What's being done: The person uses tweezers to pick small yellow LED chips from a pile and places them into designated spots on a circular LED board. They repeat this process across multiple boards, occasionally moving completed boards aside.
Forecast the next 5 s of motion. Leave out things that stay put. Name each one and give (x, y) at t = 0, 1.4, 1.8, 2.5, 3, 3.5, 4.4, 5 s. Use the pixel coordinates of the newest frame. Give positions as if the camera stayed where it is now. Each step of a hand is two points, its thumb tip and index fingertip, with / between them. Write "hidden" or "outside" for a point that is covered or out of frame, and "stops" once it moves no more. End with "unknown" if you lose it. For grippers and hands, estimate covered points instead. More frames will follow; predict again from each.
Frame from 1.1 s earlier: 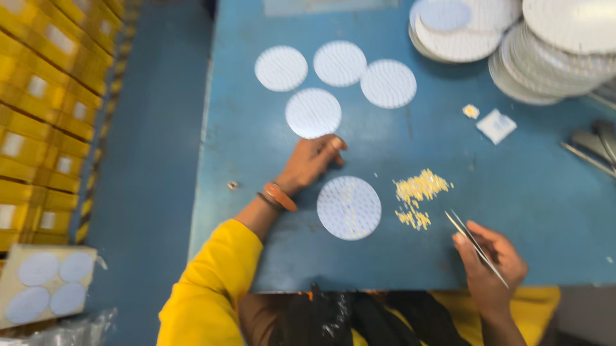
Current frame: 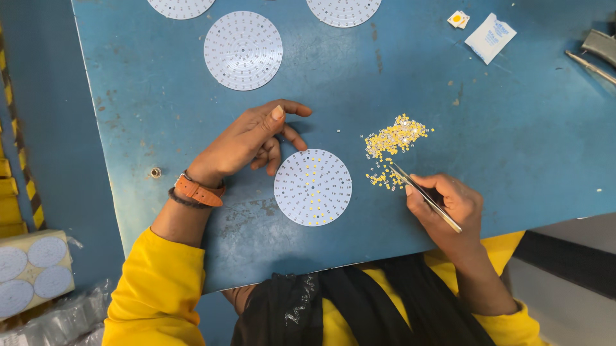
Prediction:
metal tweezers: (427, 199) (454, 182) (396, 224) (354, 216) (431, 195) (428, 195) (434, 207) (371, 246)
small yellow LED chip: hidden (438, 166) (352, 198) (319, 186) hidden hidden hidden hidden
small yellow LED chip: hidden hidden hidden hidden hidden hidden (383, 197) (339, 209)
left hand: (279, 107)/(307, 113) (293, 116)/(319, 112) (314, 119)/(335, 113) (316, 119)/(336, 113) (308, 126)/(329, 120) (307, 128)/(328, 120) (311, 121)/(333, 115) (316, 117)/(335, 114)
right hand: (406, 188)/(416, 178) (466, 179)/(456, 189) (379, 217)/(380, 209) (336, 209)/(344, 200) (413, 183)/(423, 174) (406, 185)/(415, 175) (418, 202)/(413, 205) (356, 233)/(361, 227)

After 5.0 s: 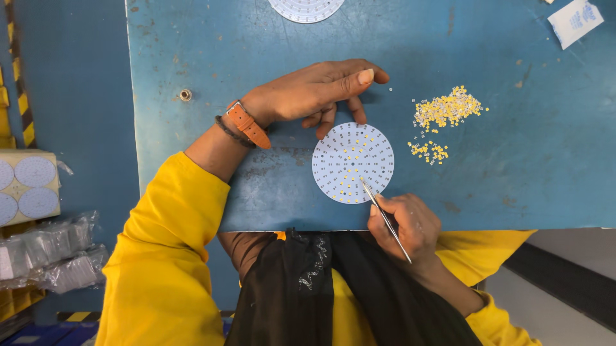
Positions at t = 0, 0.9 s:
metal tweezers: (387, 221) (455, 210)
left hand: (375, 70)/(382, 77) (355, 77)/(371, 81)
right hand: (373, 206)/(381, 200) (442, 195)/(452, 189)

